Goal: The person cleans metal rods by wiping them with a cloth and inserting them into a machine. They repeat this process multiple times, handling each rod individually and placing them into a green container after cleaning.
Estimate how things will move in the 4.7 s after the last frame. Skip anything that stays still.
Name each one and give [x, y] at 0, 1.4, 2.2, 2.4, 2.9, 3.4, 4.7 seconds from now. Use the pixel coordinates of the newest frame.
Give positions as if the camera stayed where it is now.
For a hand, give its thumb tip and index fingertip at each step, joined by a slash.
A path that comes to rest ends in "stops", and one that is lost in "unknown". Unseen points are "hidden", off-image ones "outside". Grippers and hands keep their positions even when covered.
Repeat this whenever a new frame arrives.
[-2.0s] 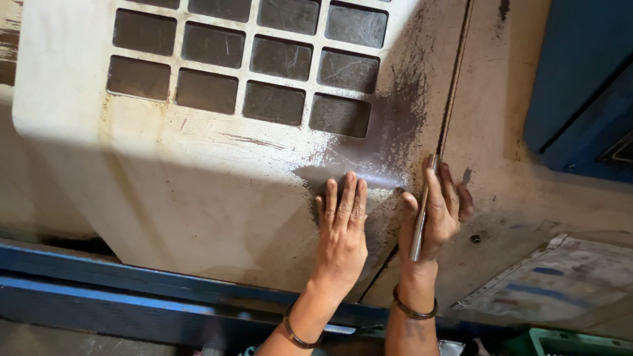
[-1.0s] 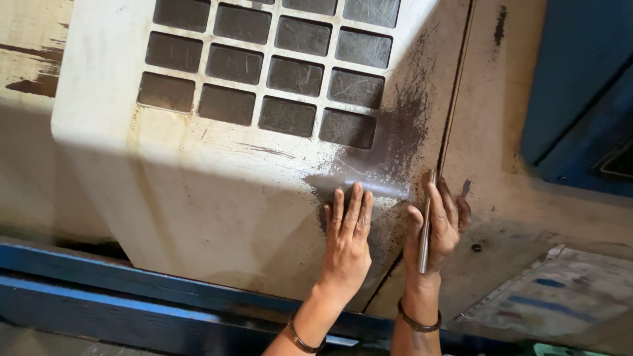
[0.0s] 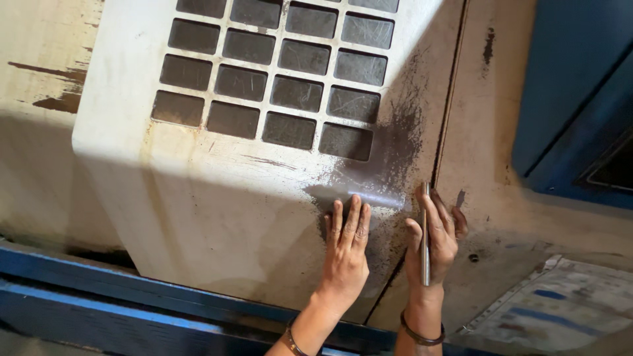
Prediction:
plain steel rod: [426, 233] [411, 234] [412, 244] [416, 248] [416, 252] [408, 249] [404, 245]
left hand: [353, 240]/[367, 206] [350, 248]/[367, 214] [350, 269]/[369, 234] [351, 270]/[370, 235] [352, 273]/[371, 237] [352, 268]/[371, 232] [346, 271]/[369, 234]
right hand: [407, 216]/[426, 194] [399, 211]/[419, 198] [393, 230]/[405, 214] [393, 238]/[409, 217] [393, 240]/[410, 213] [387, 234]/[403, 210] [387, 227]/[398, 209]

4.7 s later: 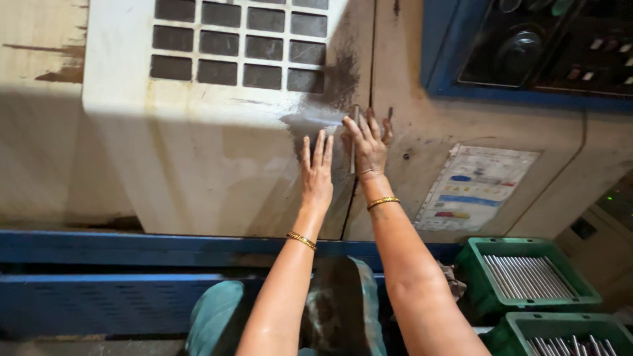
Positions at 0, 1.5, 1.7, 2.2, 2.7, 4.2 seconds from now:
plain steel rod: [354, 139] [382, 152] [351, 159] [326, 168] [326, 172] [367, 154]
left hand: [319, 170]/[331, 136] [324, 174]/[328, 142] [324, 172]/[318, 152] [298, 188]/[308, 180] [297, 202]/[307, 195] [312, 182]/[311, 152]
right hand: [342, 131]/[346, 113] [377, 143]/[350, 139] [357, 150]/[327, 167] [349, 148]/[338, 153] [347, 148]/[336, 152] [359, 146]/[364, 139]

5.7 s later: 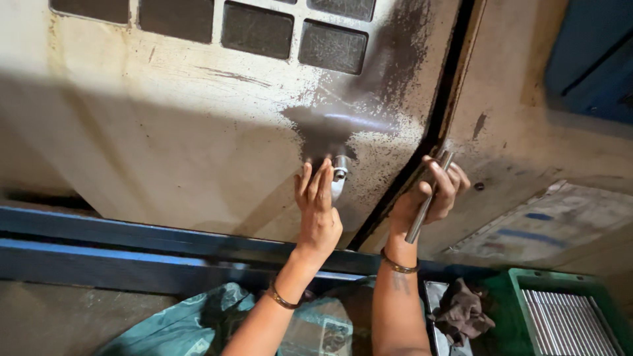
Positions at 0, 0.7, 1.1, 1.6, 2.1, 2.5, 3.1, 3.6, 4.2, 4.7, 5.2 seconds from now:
plain steel rod: [428, 197] [433, 193] [443, 198] [516, 217] [594, 239] [453, 142] [371, 92] [371, 103] [371, 99] [370, 99] [365, 90]
white sliding machine door with grid window: [220, 75] [210, 77] [206, 72] [189, 61] [177, 61] [164, 62] [165, 73] stops
left hand: [326, 202]/[329, 167] [327, 180]/[353, 154] [325, 180]/[356, 160] [303, 166]/[332, 146] [290, 156]/[319, 135] [278, 160]/[304, 140] [277, 174]/[304, 157] [278, 176]/[304, 161] stops
right hand: [424, 188]/[434, 166] [421, 188]/[426, 166] [420, 182]/[425, 162] [441, 176]/[438, 154] [483, 185]/[466, 152] [412, 116]/[394, 109] [337, 80]/[331, 72] [390, 79]/[357, 76] [365, 65]/[341, 73] [365, 64]/[343, 79] [322, 74]/[315, 91]

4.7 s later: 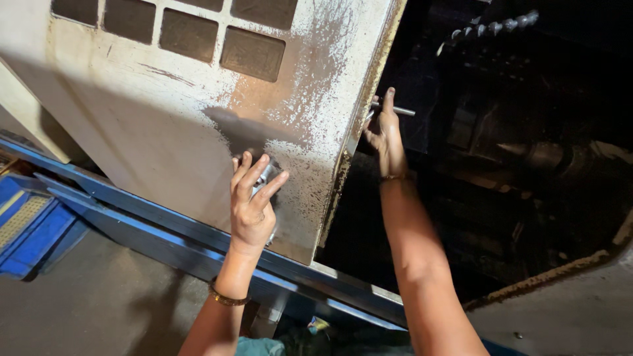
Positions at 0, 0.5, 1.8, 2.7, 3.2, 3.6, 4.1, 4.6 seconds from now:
plain steel rod: [369, 118] [371, 108] [375, 106] [374, 113] [374, 113] hidden hidden hidden
steel rod with machined tip: [394, 109] hidden [361, 126] [402, 150] outside outside outside hidden
white sliding machine door with grid window: [156, 73] [156, 73] [156, 73] [160, 55] [165, 47] [178, 44] [209, 54] [257, 73]
left hand: [266, 186]/[288, 174] [263, 186]/[285, 174] [263, 184]/[285, 171] [258, 168]/[252, 137] [259, 157]/[257, 137] [270, 158]/[271, 144] [302, 178]/[303, 162] [329, 217]/[333, 204]
right hand: [393, 82]/[369, 96] [347, 89]/[342, 106] [343, 121]/[393, 104] [380, 151]/[402, 129] outside outside outside [556, 319]/[590, 308]

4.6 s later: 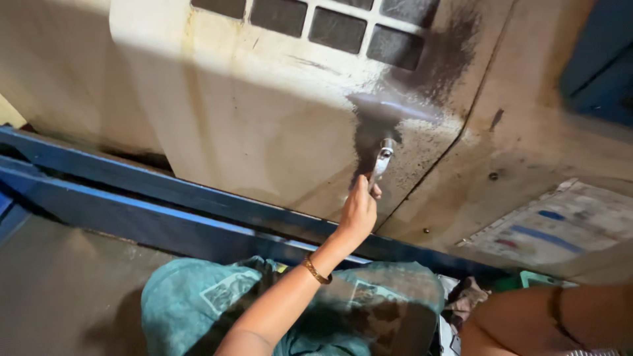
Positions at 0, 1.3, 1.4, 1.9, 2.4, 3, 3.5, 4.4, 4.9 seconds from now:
steel rod with machined tip: hidden [316, 226] [319, 224] hidden hidden [321, 223] [318, 224] [455, 251] [484, 332]
white sliding machine door with grid window: [299, 63] [276, 100] stops
small flat metal gauge: [466, 342] [466, 342] [466, 342] [466, 342] [466, 342] [466, 342] [466, 342] [461, 350] [458, 354]
left hand: [371, 193]/[375, 181] [323, 224]/[304, 205] [329, 223]/[309, 205] [327, 207]/[318, 204] [321, 205]/[316, 202] [313, 201]/[312, 202] [311, 205]/[310, 206] [434, 268]/[444, 249] [469, 315]/[479, 316]
right hand: [610, 232]/outside [305, 227]/[301, 222] [307, 226]/[304, 221] [314, 220]/[310, 216] [315, 219]/[311, 212] [312, 220]/[310, 214] [309, 223]/[305, 217] [443, 256]/[435, 244] [471, 334]/[486, 340]

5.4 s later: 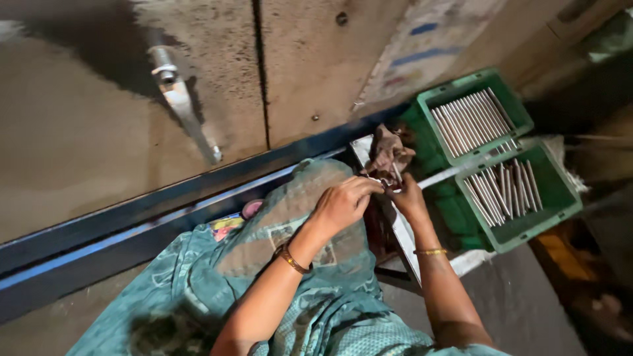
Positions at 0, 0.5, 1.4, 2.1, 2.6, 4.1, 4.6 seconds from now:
steel rod with machined tip: [397, 173] [242, 201] [149, 154] [139, 177] [147, 191] [117, 187] [118, 186]
small flat metal gauge: [380, 184] [242, 196] [132, 155] [146, 169] [142, 183] [134, 177] [136, 174]
left hand: [366, 196]/[377, 190] [224, 186]/[253, 175] [71, 126]/[117, 155] [88, 146]/[131, 163] [87, 156]/[133, 177] [67, 156]/[116, 173] [72, 156]/[119, 172]
right hand: [383, 186]/[394, 178] [245, 216]/[242, 197] [160, 158]/[152, 149] [145, 183]/[146, 175] [158, 199]/[155, 188] [134, 191]/[119, 179] [131, 196]/[119, 178]

